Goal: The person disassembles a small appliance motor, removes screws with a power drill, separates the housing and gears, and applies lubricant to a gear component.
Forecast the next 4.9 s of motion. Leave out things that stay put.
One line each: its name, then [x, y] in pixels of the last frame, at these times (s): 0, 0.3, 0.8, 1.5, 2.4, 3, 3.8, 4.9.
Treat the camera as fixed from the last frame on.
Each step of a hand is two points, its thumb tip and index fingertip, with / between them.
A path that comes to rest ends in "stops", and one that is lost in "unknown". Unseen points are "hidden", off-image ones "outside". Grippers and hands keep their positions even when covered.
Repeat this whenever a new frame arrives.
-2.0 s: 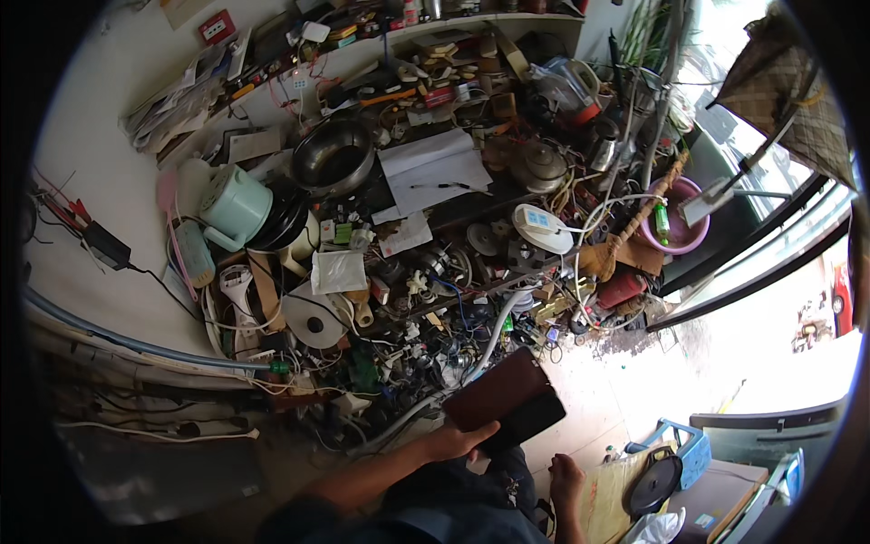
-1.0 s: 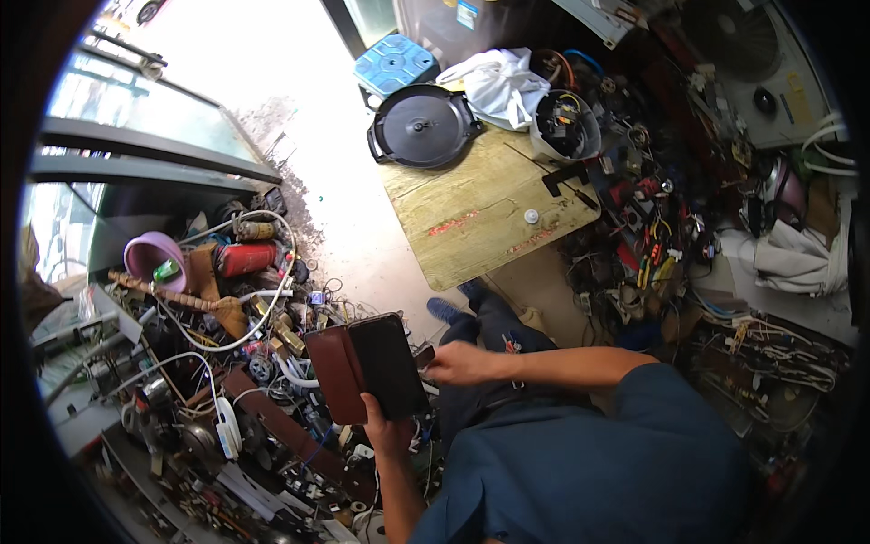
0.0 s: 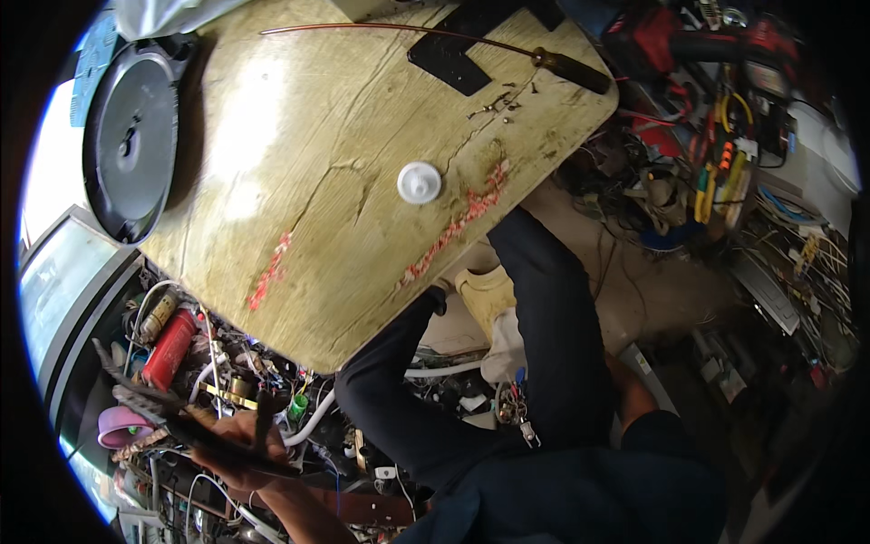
smartphone in brown flip case: [183, 422] [148, 348] [388, 264] [613, 321] [761, 172] [733, 99] [732, 155] hidden
left hand: [205, 474]/[176, 414] [178, 395]/[150, 318] [370, 311]/[374, 258] [590, 338]/[584, 305] [491, 358]/[490, 336] [478, 352]/[475, 330] [454, 343]/[448, 319] [340, 264]/[335, 245]
right hand: [571, 346]/[575, 337] [561, 337]/[564, 330] [564, 298]/[566, 292] [678, 356]/[634, 312] [769, 179]/[765, 165] [741, 107]/[744, 97] [742, 166]/[746, 164] outside

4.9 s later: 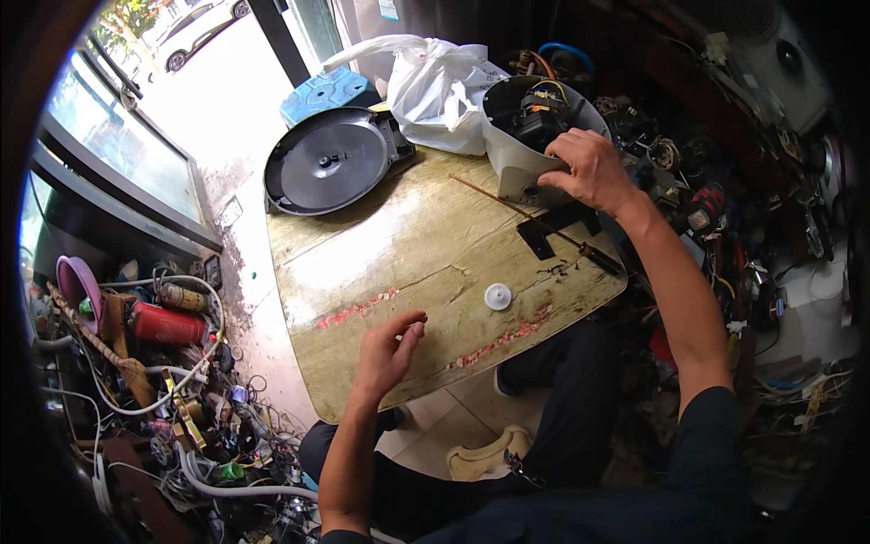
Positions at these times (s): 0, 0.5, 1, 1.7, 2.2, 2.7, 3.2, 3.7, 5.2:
grey plastic appliance housing: [541, 136] [518, 148] [411, 235] [325, 289] [324, 293] stops
electric motor with black gearbox: [540, 117] [488, 145] [425, 185] [331, 283] [331, 293] [332, 294] [324, 296] [323, 296] [334, 292]
left hand: [419, 325]/[421, 315] [420, 331]/[423, 319] [370, 307]/[366, 281] [245, 334]/[287, 315] [241, 320]/[251, 287] [260, 336]/[241, 291] [260, 336]/[244, 289] [260, 334]/[240, 289] [254, 327]/[282, 328]
right hand: [547, 179]/[556, 159] [526, 140]/[543, 124] [369, 262]/[391, 242] [246, 354]/[257, 352] [350, 312]/[308, 262] [363, 308]/[334, 271] [358, 303]/[330, 273] [354, 297]/[322, 271] [357, 307]/[334, 273]

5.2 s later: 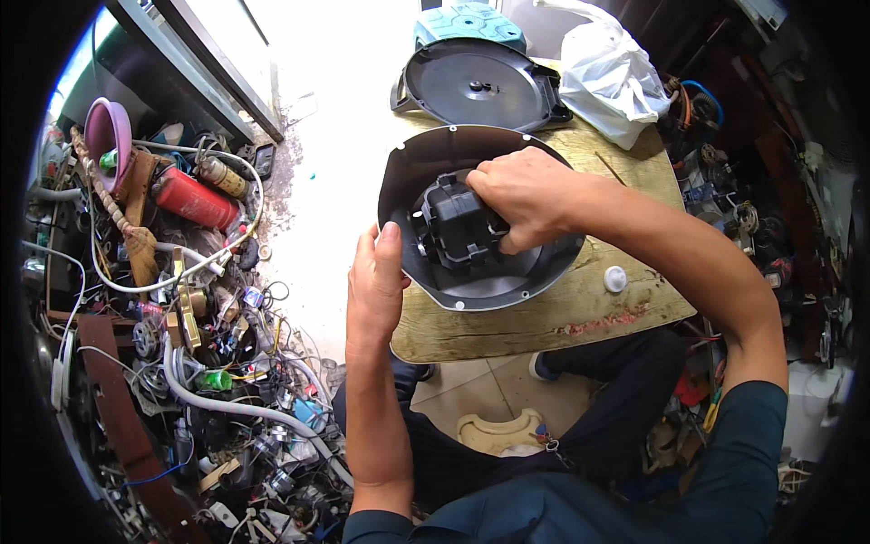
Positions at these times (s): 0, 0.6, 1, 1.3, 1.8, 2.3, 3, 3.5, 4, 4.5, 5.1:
grey plastic appliance housing: [480, 218] [489, 219] [483, 214] [487, 217] [483, 216] [494, 207] [501, 225] [501, 225] [467, 216] [484, 198] [556, 189]
electric motor with black gearbox: [465, 218] [467, 219] [462, 216] [484, 208] [487, 196] [502, 194] [505, 159] [557, 182] [548, 204] [573, 234] [537, 299]
left hand: [386, 222]/[402, 236] [404, 231]/[414, 225] [389, 232]/[413, 231] [427, 227]/[423, 230] [432, 222]/[436, 228] [426, 225]/[434, 234] [449, 218]/[364, 156] [541, 237]/[600, 93] [508, 262]/[554, 112] [515, 280]/[610, 169] [527, 329]/[536, 291]
right hand: [513, 242]/[498, 197] [522, 226]/[502, 196] [520, 223]/[498, 191] [522, 225]/[498, 186] [533, 218]/[487, 172] [554, 203]/[510, 159] [552, 204]/[546, 127] [549, 205]/[559, 138] [520, 158]/[525, 161] [576, 167]/[572, 167] [626, 221]/[632, 188]

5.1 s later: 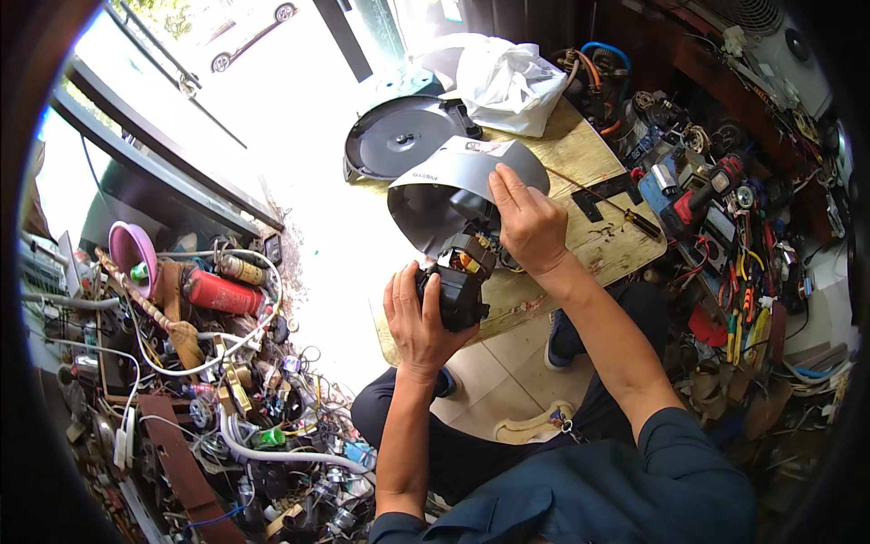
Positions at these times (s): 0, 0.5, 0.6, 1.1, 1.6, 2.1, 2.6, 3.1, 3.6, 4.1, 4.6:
electric motor with black gearbox: [457, 283] [443, 292] [438, 291] [432, 292] [440, 297] [440, 302] [442, 296] [463, 299] stops
left hand: [471, 311]/[436, 273] [461, 318]/[412, 276] [458, 316]/[407, 274] [462, 313]/[391, 280] [472, 315]/[400, 293] [478, 342]/[394, 306] [457, 329]/[407, 299] [479, 336]/[434, 308] [476, 334]/[433, 312] [471, 336]/[433, 314] [465, 329]/[431, 303]
right hand: [512, 197]/[500, 170] [470, 221]/[481, 188] [474, 224]/[488, 191] [496, 307]/[495, 301] [475, 304]/[452, 291] [464, 307]/[449, 290] [473, 292]/[453, 286] [495, 274]/[475, 282] [490, 271]/[484, 281] [488, 331]/[495, 274] [478, 360]/[505, 269]

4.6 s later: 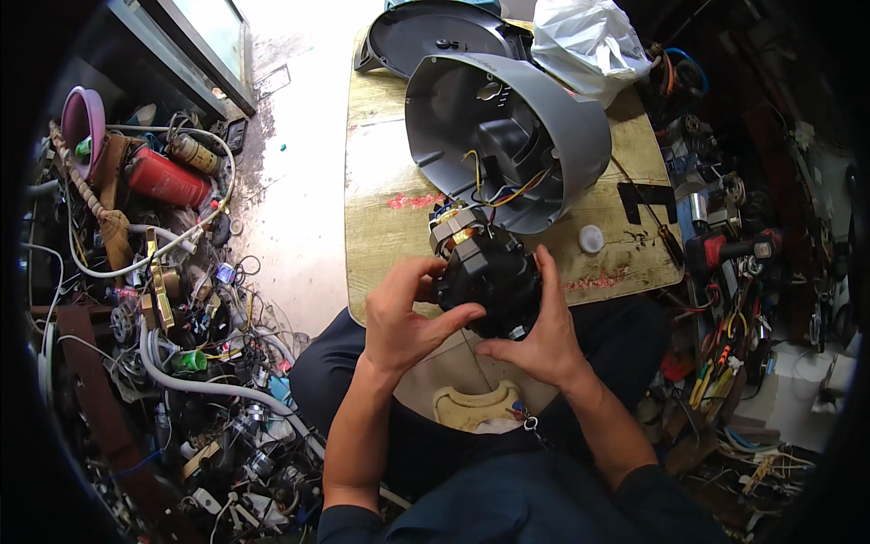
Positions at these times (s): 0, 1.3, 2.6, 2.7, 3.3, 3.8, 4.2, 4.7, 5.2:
electric motor with black gearbox: [484, 268] [489, 258] [497, 247] [502, 244] [485, 255] [469, 249] [473, 259] [470, 263] [490, 260]
red and black cordless drill: [731, 249] [731, 249] [731, 249] [731, 249] [731, 249] [731, 249] [742, 245] [746, 261] [687, 389]
left hand: [479, 311]/[442, 264] [480, 292]/[449, 237] [503, 310]/[492, 275] [505, 311]/[493, 278] [488, 295]/[481, 272] [461, 281]/[453, 256] [463, 285]/[436, 265] [473, 306]/[428, 245] [506, 304]/[456, 232]
right hand: [480, 350]/[544, 248] [529, 335]/[555, 274] [551, 320]/[560, 296] [547, 321]/[556, 299] [657, 314]/[662, 299] [722, 297]/[726, 289] [732, 226]/[736, 226] [748, 239]/[750, 240] [673, 393]/[670, 367]

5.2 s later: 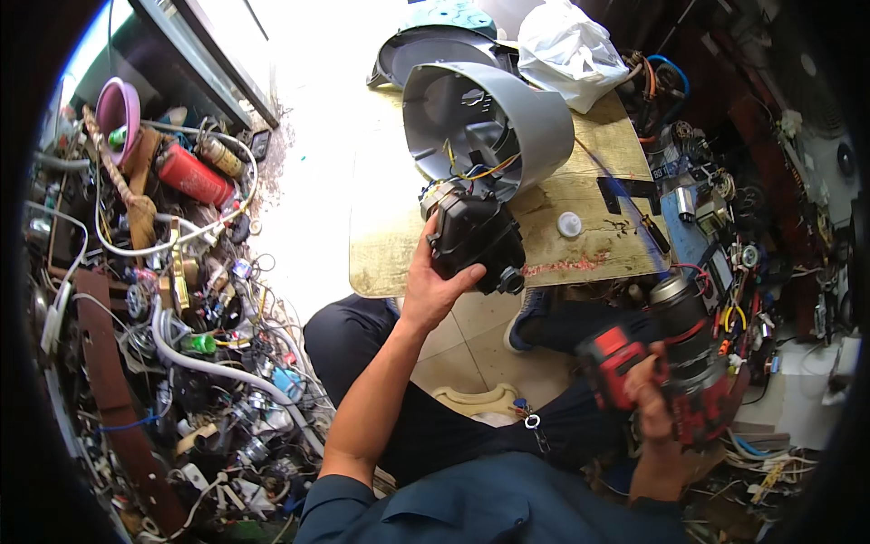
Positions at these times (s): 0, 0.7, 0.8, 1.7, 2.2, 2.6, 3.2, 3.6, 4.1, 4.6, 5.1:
red and black cordless drill: [673, 364] [586, 382] [581, 380] [585, 376] [576, 380] [558, 392] [553, 394] [583, 371] [591, 373] [598, 375] [585, 385]
left hand: [484, 268]/[444, 210] [481, 245]/[456, 206] [482, 244]/[454, 203] [480, 244]/[453, 203] [481, 243]/[453, 205] [481, 243]/[454, 204] [487, 247]/[456, 204] [488, 248]/[454, 204] [488, 246]/[459, 205] [487, 246]/[457, 202] [472, 252]/[445, 213]
right hand: [658, 369]/[655, 346] [560, 400]/[567, 378] [559, 391]/[559, 383] [561, 391]/[564, 384] [555, 389]/[563, 378] [555, 394]/[564, 366] [560, 398]/[562, 363] [558, 398]/[560, 383] [562, 399]/[570, 383] [568, 404]/[576, 390] [556, 407]/[562, 399]

